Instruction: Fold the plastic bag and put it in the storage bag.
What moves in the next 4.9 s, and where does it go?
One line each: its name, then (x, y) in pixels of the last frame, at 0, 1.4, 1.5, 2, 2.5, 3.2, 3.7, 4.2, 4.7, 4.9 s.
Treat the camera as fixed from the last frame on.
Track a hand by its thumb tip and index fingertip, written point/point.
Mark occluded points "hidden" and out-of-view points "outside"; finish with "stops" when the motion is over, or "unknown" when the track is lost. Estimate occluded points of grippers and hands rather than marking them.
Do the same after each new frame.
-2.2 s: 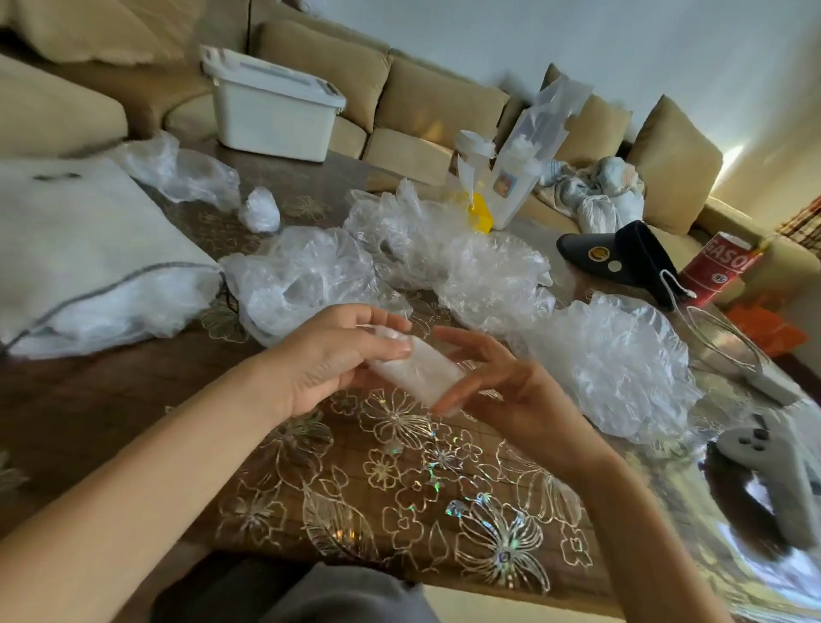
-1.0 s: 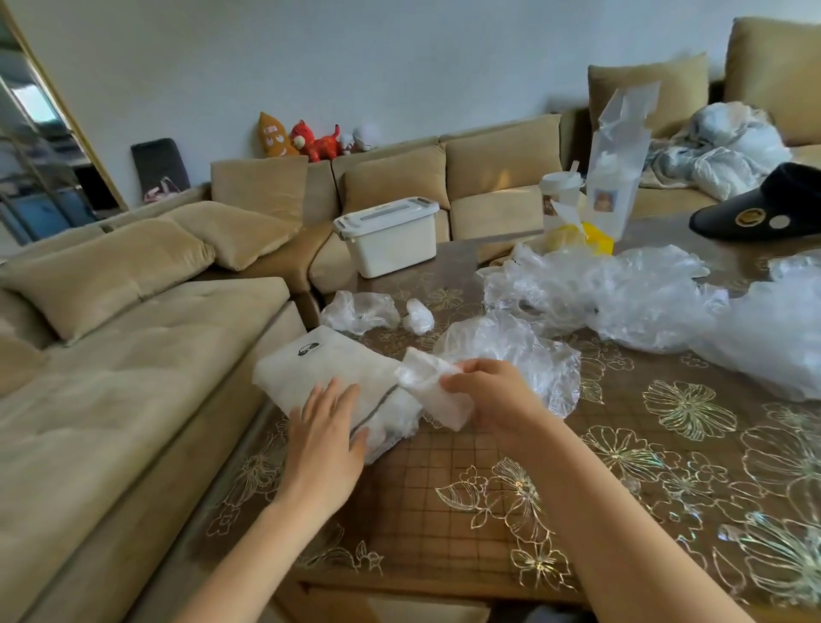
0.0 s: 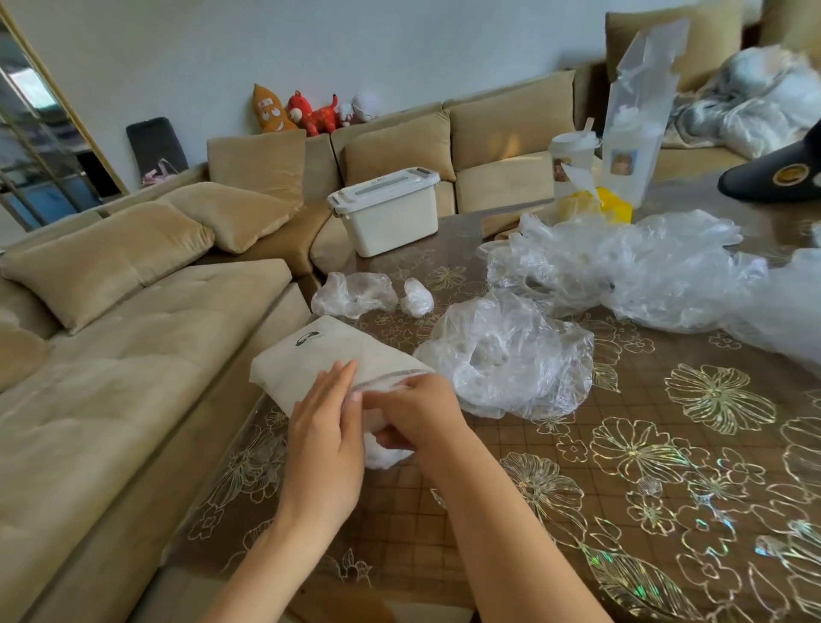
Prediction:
clear elastic plastic cover: (508, 356) (578, 344) (580, 357) (659, 427) (719, 453) (705, 445) (727, 442) (725, 439) (782, 520) (753, 509)
white drawstring storage bag: (336, 375) (354, 394) stops
left hand: (351, 388)/(353, 349) (526, 295)/(563, 307) (548, 321)/(575, 317) (584, 358)/(615, 365) (631, 351)/(649, 384) (645, 416)/(573, 375) (672, 412)/(626, 395) (603, 491)/(638, 422) (741, 454)/(749, 399) (759, 513)/(692, 419)
right hand: (362, 405)/(376, 409) (586, 385)/(550, 375) (638, 358)/(631, 317) (719, 446)/(732, 444) (767, 367)/(817, 415) (751, 420)/(792, 452) (772, 437)/(774, 442) outside (771, 429)/(745, 390) (771, 501)/(753, 413)

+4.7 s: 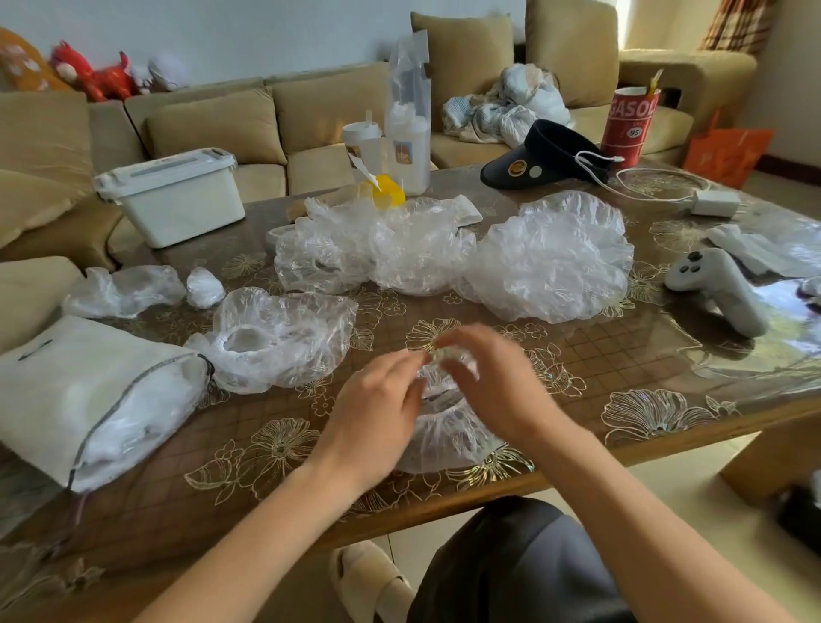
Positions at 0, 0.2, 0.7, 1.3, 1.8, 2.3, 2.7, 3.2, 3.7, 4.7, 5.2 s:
clear elastic plastic cover: (443, 421) (434, 419) (432, 423) (427, 389) (425, 387) (409, 417) (422, 383) (375, 401) (398, 411) (314, 357) (357, 362)
left hand: (421, 380)/(430, 339) (430, 421)/(408, 361) (406, 471)/(404, 405) (372, 370)/(373, 398) (378, 358)/(358, 381) (372, 275)/(341, 307) (406, 314)/(407, 333) (373, 333)/(372, 332) (351, 313)/(401, 364) (317, 339)/(321, 334) (358, 391)/(363, 358)
right hand: (441, 358)/(431, 333) (440, 410)/(447, 349) (452, 473)/(452, 396) (476, 368)/(487, 390) (476, 342)/(487, 334) (355, 388)/(344, 385) (393, 353)/(390, 365) (373, 349)/(361, 339) (421, 347)/(384, 352) (302, 412)/(308, 415) (331, 392)/(357, 409)

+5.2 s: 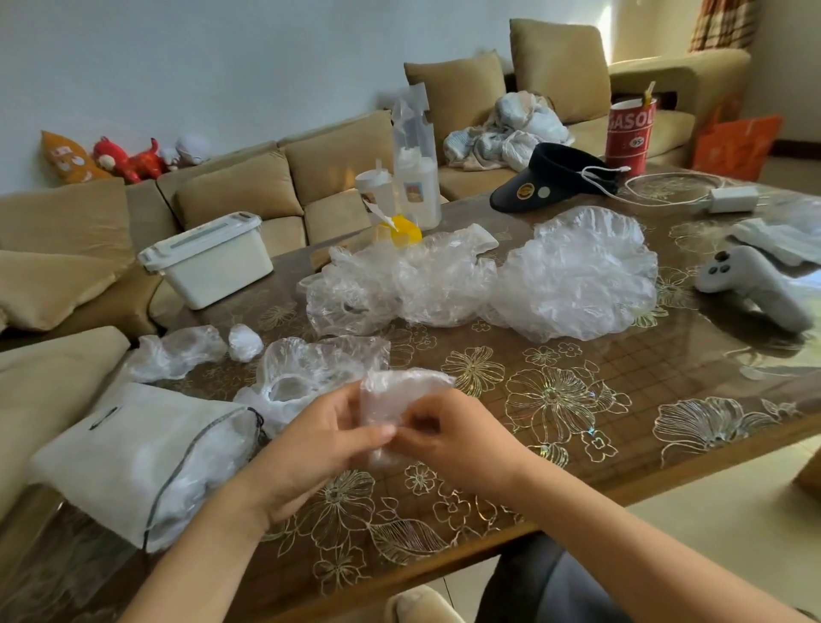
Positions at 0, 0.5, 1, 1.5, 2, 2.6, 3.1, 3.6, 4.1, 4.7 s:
clear elastic plastic cover: (400, 401) (396, 404) (397, 428) (371, 486) (280, 505) (241, 524) (233, 425) (187, 452) (224, 448) hidden
white drawstring storage bag: (144, 462) (144, 462) (144, 462) (144, 462) (144, 462) (144, 462) (120, 456) (117, 464) (131, 470) (145, 464)
left hand: (405, 429)/(405, 396) (391, 422)/(397, 399) (387, 391)/(418, 413) (359, 457)/(371, 437) (262, 483)/(274, 466) (231, 494)/(242, 480) (204, 447)/(190, 406) (158, 414)/(190, 413) (185, 427)/(191, 386) (248, 481)/(233, 435)
right hand: (379, 433)/(405, 447) (404, 417)/(393, 394) (427, 430)/(420, 442) (325, 457)/(322, 414) (289, 535)/(285, 531) (234, 522)/(240, 514) (236, 424)/(246, 425) (184, 465)/(191, 460) (210, 452)/(235, 442) (257, 429)/(256, 431)

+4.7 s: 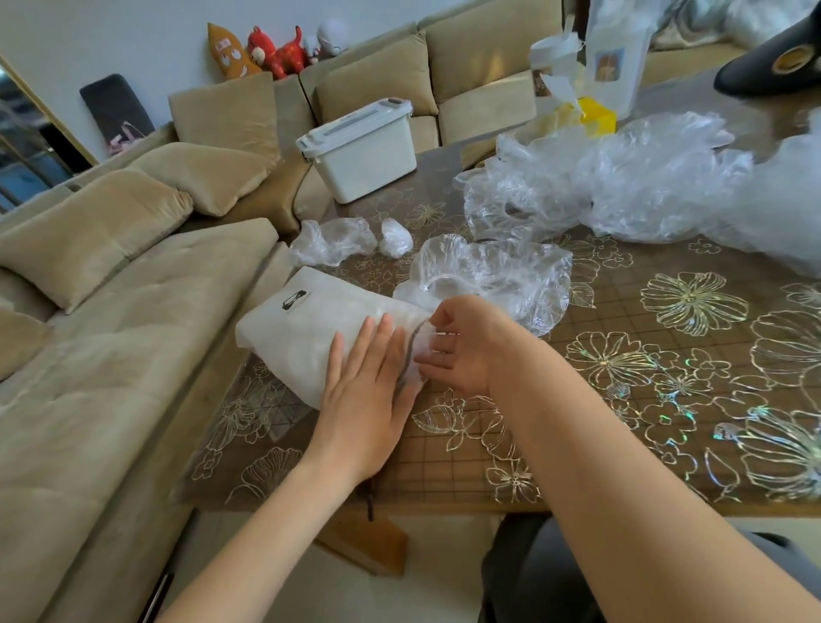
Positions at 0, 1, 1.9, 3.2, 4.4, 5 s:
clear elastic plastic cover: (494, 280) (600, 312) (647, 400) (701, 390) (732, 401) (705, 355)
white drawstring storage bag: (327, 337) (349, 339) stops
left hand: (416, 374)/(398, 326) (582, 380)/(567, 286) (581, 336)/(565, 360) (611, 344)/(588, 313) (695, 490)/(668, 445) (625, 323)/(620, 348)
right hand: (429, 324)/(424, 326) (686, 385)/(671, 392) (711, 333)/(742, 359) (819, 297)/outside outside/(797, 442) (782, 316)/outside

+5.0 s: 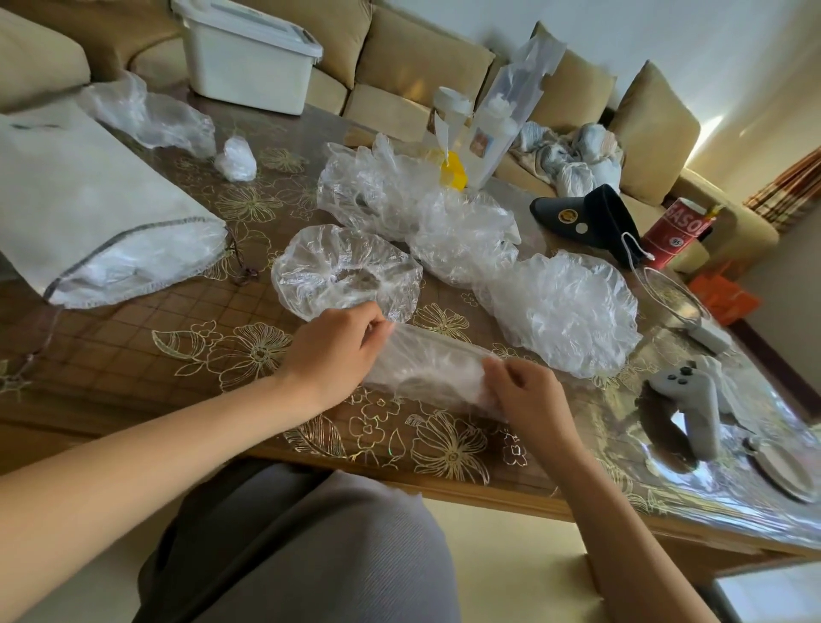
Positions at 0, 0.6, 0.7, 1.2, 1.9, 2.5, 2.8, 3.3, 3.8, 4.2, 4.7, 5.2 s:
clear elastic plastic cover: (432, 367) (439, 368) (440, 363) (425, 287) (412, 307) (411, 283) (400, 293) (392, 269) (415, 252) (423, 253) (425, 256) (418, 258)
left hand: (391, 321)/(380, 339) (396, 321)/(375, 323) (414, 312)/(395, 316) (416, 183)/(420, 199) (433, 244)/(427, 241) (413, 257)/(414, 251) (430, 230)/(436, 273) (409, 246)/(413, 253) (425, 249)/(422, 244) (421, 262)/(434, 244) (418, 256)/(427, 242) (402, 259)/(424, 242)
right hand: (483, 356)/(491, 393) (480, 341)/(486, 329) (462, 322)/(476, 292) (416, 268)/(412, 275) (431, 262)/(417, 266) (437, 264)/(418, 254) (438, 276)/(419, 260) (403, 287)/(400, 234) (409, 257)/(416, 287) (414, 257)/(426, 261) (428, 264)/(420, 254) (433, 275)/(431, 255)

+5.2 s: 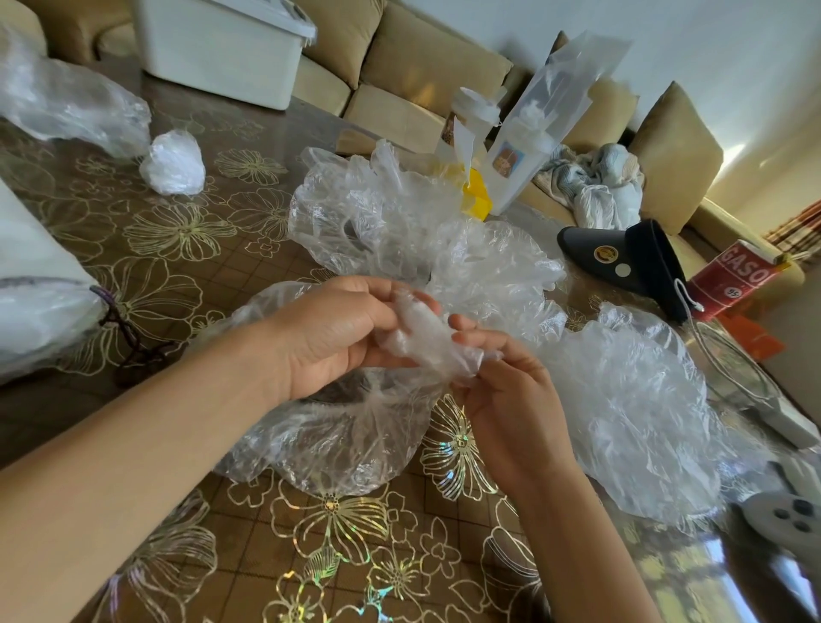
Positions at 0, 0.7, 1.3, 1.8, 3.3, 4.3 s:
clear elastic plastic cover: (430, 339) (438, 377) (360, 355) outside hidden hidden
white drawstring storage bag: (41, 289) (41, 289) (41, 289) (41, 289) outside outside
left hand: (404, 335)/(441, 313) (397, 348)/(427, 364) (328, 346)/(345, 311) outside outside outside
right hand: (452, 363)/(454, 347) (419, 380)/(419, 343) (450, 444)/(445, 382) outside outside (75, 341)/(50, 323)

